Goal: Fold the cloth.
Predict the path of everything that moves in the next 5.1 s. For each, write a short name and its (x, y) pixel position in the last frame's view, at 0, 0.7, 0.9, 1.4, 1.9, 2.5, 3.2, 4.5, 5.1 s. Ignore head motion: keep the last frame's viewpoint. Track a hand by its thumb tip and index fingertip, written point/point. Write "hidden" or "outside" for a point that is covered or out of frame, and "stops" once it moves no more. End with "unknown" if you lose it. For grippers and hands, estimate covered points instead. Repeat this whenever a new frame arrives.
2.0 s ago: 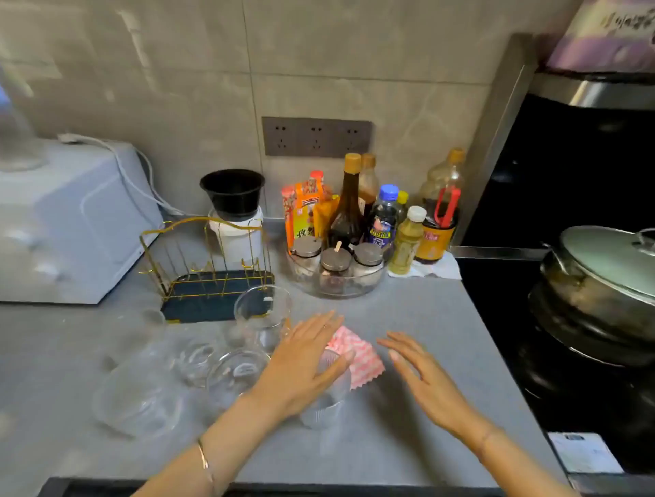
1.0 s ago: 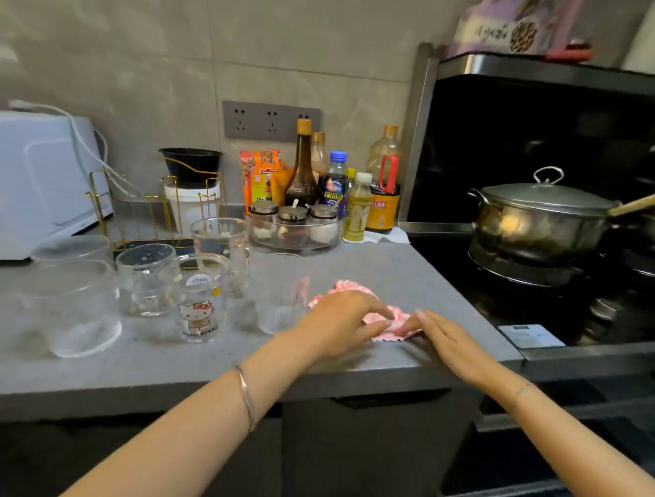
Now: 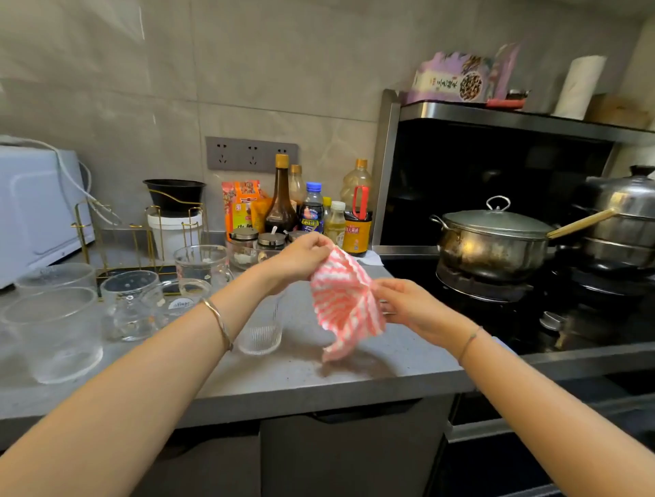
pink and white striped cloth: (345, 300) (378, 252) (385, 279) (389, 338) (386, 339) (377, 336) (380, 332) (390, 325) (386, 317)
left hand: (332, 245)/(337, 251) (343, 206)/(346, 209) (349, 249)/(352, 255) (348, 310)/(350, 312) (352, 310)/(353, 301) (363, 329)/(369, 325) (368, 353)/(366, 348) (389, 341)/(391, 334) (381, 290)/(381, 295)
right hand: (367, 287)/(355, 298) (410, 219)/(399, 225) (417, 265)/(403, 272) (415, 322)/(413, 329) (412, 320)/(413, 313) (388, 351)/(375, 344) (372, 375)/(367, 367) (396, 340)/(391, 336) (393, 298)/(386, 303)

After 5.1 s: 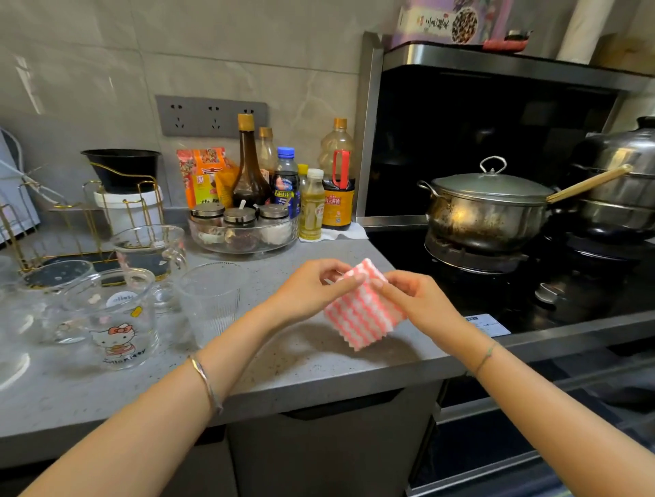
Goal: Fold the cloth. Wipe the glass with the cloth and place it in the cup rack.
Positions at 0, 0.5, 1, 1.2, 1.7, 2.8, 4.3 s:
pink and white striped cloth: (363, 305) (279, 284) (237, 278) (236, 275) (281, 263) (314, 229) (189, 211)
clear ribbed glass: (210, 302) (210, 302) (210, 302) (210, 302) (210, 302) (228, 231) (197, 191)
left hand: (359, 272)/(360, 277) (266, 247)/(268, 232) (215, 226)/(214, 228) (215, 225)/(217, 219) (243, 284)/(196, 229) (213, 209)/(251, 225) (157, 171)/(232, 184)
right hand: (373, 281)/(365, 287) (298, 260)/(307, 258) (252, 244)/(243, 249) (237, 258)/(230, 259) (285, 246)/(277, 242) (331, 208)/(316, 198) (188, 244)/(181, 178)

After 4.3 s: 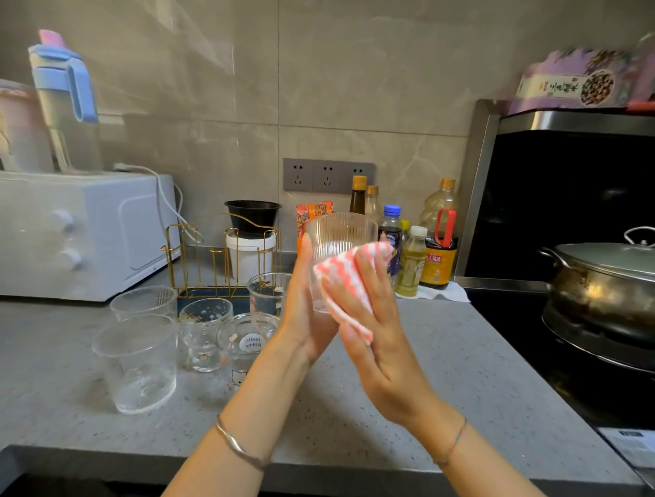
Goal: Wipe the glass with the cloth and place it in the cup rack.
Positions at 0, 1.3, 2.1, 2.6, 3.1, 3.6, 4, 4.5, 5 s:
pink and white striped cloth: (350, 282) (357, 291) (366, 266) (369, 279) (381, 262) (377, 274) (392, 249) (378, 279) (383, 256)
clear ribbed glass: (342, 256) (338, 260) (351, 278) (354, 262) (358, 274) (362, 262) (361, 272) (358, 261) (356, 276)
left hand: (312, 237)/(370, 250) (317, 237)/(365, 257) (336, 255)/(380, 270) (338, 238)/(380, 257) (337, 243)/(379, 255) (339, 237)/(384, 254) (338, 248)/(381, 252) (331, 238)/(372, 249) (332, 253)/(376, 257)
right hand: (343, 311)/(349, 253) (345, 323)/(348, 268) (362, 285)/(347, 253) (353, 308)/(359, 253) (373, 280)/(371, 237) (358, 297)/(361, 244) (389, 259)/(394, 209) (365, 301)/(372, 246) (383, 264)/(385, 217)

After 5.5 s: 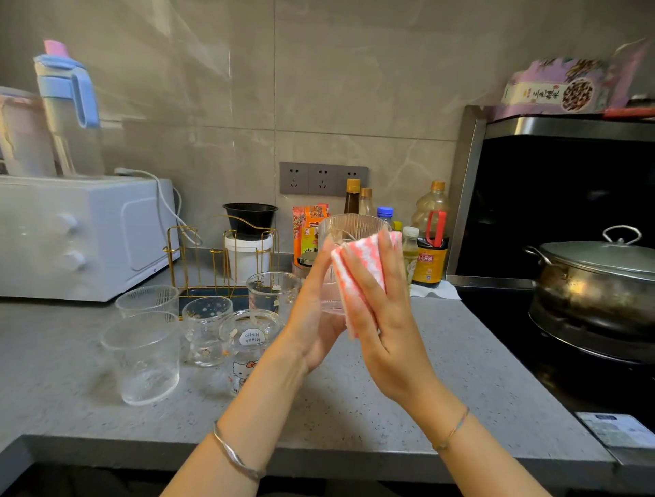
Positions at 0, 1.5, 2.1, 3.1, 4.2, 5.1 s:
pink and white striped cloth: (363, 266) (376, 262) (378, 273) (378, 284) (373, 275) (370, 285)
clear ribbed glass: (348, 260) (359, 287) (367, 281) (375, 281) (370, 274) (371, 281)
left hand: (333, 244)/(372, 256) (349, 274)/(362, 274) (339, 251)/(365, 271) (349, 251)/(358, 245) (335, 242)/(363, 270) (332, 247)/(352, 266)
right hand: (350, 289)/(347, 241) (366, 231)/(361, 264) (368, 286)/(362, 274) (365, 314)/(357, 276) (351, 281)/(348, 264) (360, 277)/(379, 277)

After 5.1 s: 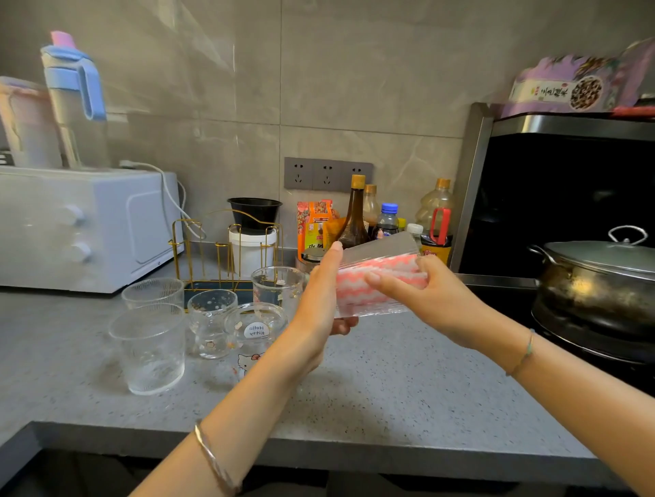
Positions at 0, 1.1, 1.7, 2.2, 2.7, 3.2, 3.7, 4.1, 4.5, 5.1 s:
pink and white striped cloth: (377, 280) (380, 277) (374, 273) (390, 278) (388, 278) (385, 222) (364, 225) (378, 232) (342, 245) (359, 227)
clear ribbed glass: (377, 277) (374, 275) (369, 269) (381, 283) (373, 288) (351, 259) (342, 250) (336, 245) (329, 237) (340, 245)
left hand: (338, 242)/(357, 262) (363, 260)/(350, 249) (336, 239)/(345, 254) (337, 221)/(377, 255) (370, 268)/(385, 272) (345, 236)/(361, 250) (324, 216)/(360, 229) (304, 207)/(363, 231) (322, 209)/(381, 230) (326, 213)/(377, 227)
right hand: (366, 272)/(385, 272) (372, 273)/(358, 270) (356, 290)/(353, 271) (386, 296)/(372, 277) (387, 298)/(371, 284) (368, 237)/(355, 211) (351, 237)/(337, 207) (370, 249)/(364, 208) (340, 268)/(328, 221) (357, 249)/(358, 200)

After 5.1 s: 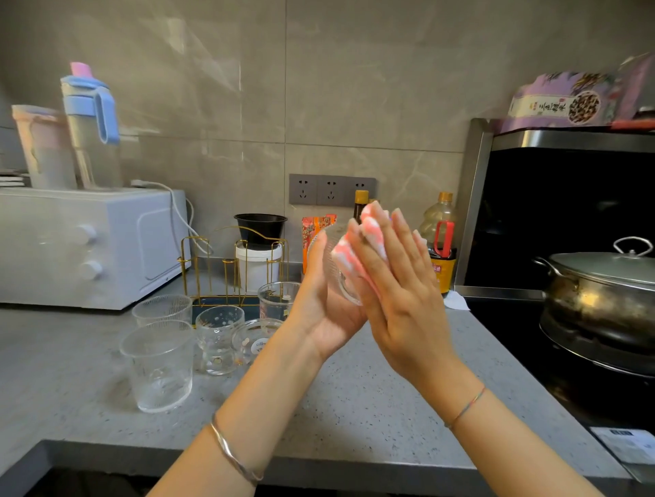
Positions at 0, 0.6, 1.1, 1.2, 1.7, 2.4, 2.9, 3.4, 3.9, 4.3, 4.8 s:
pink and white striped cloth: (363, 246) (380, 238) (406, 226) (386, 249) (397, 256) (398, 251) (416, 242) (418, 233) (410, 229) (421, 221) (409, 225)
clear ribbed glass: (345, 262) (350, 264) (360, 291) (357, 288) (364, 293) (374, 281) (384, 272) (373, 269) (372, 269) (381, 258) (366, 268)
left hand: (331, 231)/(381, 245) (333, 232)/(393, 249) (360, 279)/(368, 270) (358, 273)/(368, 269) (362, 262)/(390, 263) (409, 322)/(377, 268) (426, 311)/(381, 247) (362, 264)/(401, 267) (377, 275)/(387, 254) (390, 265)/(386, 245) (357, 253)/(398, 260)
right hand: (361, 267)/(362, 219) (368, 253)/(368, 207) (396, 203)/(388, 193) (390, 212)/(364, 218) (376, 242)/(368, 256) (378, 222)/(382, 256) (397, 214)/(398, 254) (405, 205)/(397, 237) (389, 198)/(392, 248) (406, 191)/(403, 238) (407, 193)/(398, 248)

